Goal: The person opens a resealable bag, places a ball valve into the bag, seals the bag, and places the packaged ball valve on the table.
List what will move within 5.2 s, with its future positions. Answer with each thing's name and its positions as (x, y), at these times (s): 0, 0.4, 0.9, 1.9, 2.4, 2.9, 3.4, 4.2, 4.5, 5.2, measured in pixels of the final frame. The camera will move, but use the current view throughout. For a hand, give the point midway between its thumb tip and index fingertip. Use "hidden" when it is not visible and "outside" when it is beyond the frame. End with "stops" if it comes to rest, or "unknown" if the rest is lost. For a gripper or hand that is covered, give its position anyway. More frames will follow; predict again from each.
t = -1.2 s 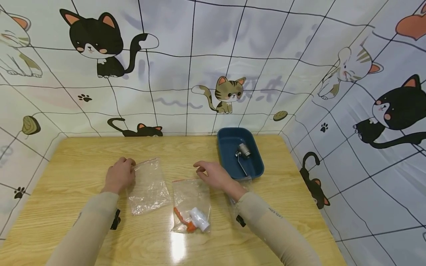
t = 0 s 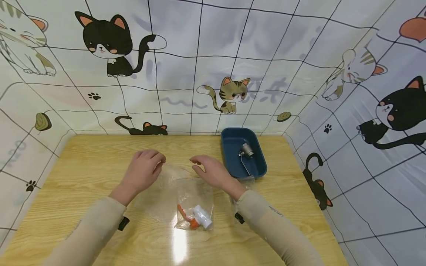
clear resealable plastic bag: (162, 191) (174, 191) (179, 194) (183, 190) stops
left hand: (165, 163) (178, 169) (183, 170) (186, 167) (188, 169) (186, 172) (189, 174) (187, 173) (184, 175) (183, 172)
right hand: (193, 164) (184, 169) (186, 173) (190, 169) (190, 172) (191, 171) (189, 170) (188, 173) (190, 172) (190, 170)

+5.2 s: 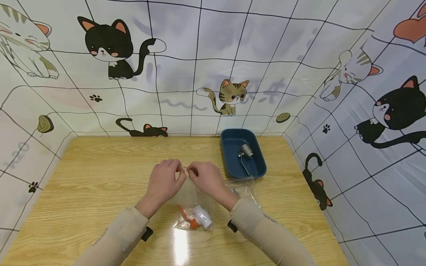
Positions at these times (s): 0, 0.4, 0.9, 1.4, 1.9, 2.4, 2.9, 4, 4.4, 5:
clear resealable plastic bag: (186, 190) (185, 190) (185, 189) (185, 189) (183, 185) (183, 185) (183, 183) (186, 185) (184, 185) (174, 185)
left hand: (183, 173) (186, 166) (185, 167) (183, 166) (179, 162) (178, 162) (181, 159) (178, 173) stops
right hand: (190, 171) (187, 172) (188, 173) (191, 174) (195, 178) (192, 180) (190, 176) (198, 173) (196, 178) (231, 155)

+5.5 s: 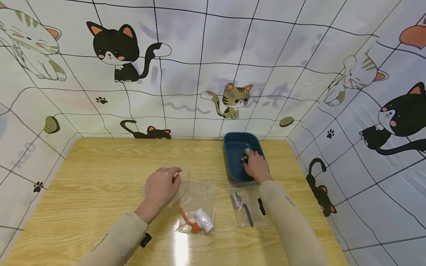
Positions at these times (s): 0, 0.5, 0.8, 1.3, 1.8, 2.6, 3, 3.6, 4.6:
silver metal ball valve: (248, 154) (242, 154) (236, 156) (233, 157) (233, 157) (235, 148) (217, 150) (191, 175) (196, 177)
left hand: (181, 174) (181, 174) (180, 174) (181, 174) (180, 173) (180, 169) (183, 168) (185, 170) (191, 176)
right hand: (251, 158) (245, 157) (240, 155) (237, 156) (238, 158) (241, 144) (220, 148) (194, 172) (197, 175)

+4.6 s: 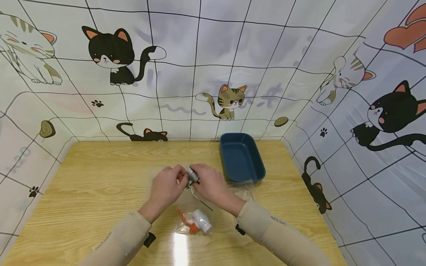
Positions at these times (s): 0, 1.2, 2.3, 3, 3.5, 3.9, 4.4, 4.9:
clear resealable plastic bag: (174, 188) (173, 193) (174, 200) (176, 199) (174, 204) (177, 202) (178, 199) (176, 192)
silver metal ball valve: (192, 177) (187, 179) (183, 180) (178, 176) (179, 184) (181, 195) (177, 200) (173, 195)
left hand: (188, 177) (188, 176) (191, 183) (183, 175) (183, 181) (182, 184) (180, 180) (175, 173)
right hand: (194, 176) (190, 178) (191, 179) (196, 184) (196, 191) (198, 191) (196, 188) (190, 184)

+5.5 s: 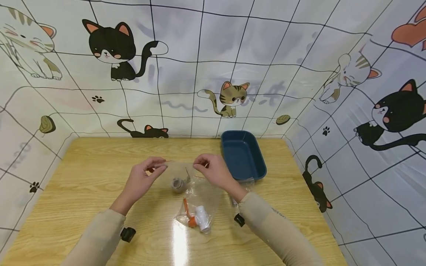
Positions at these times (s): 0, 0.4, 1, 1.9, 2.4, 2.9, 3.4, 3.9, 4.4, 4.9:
clear resealable plastic bag: (178, 180) (179, 176) (169, 177) stops
silver metal ball valve: (178, 184) (180, 185) (164, 185) stops
right hand: (196, 167) (197, 167) (178, 163) (169, 167) (169, 168) (170, 168) (172, 170) (171, 169) (175, 170) (175, 171)

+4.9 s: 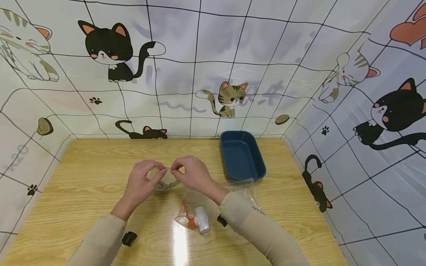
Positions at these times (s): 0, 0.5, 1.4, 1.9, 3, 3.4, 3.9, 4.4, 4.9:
left hand: (167, 171) (166, 170) (162, 167) stops
right hand: (174, 172) (176, 172) (182, 174) (184, 174) (186, 173) (164, 168) (167, 168) (181, 173) (189, 175)

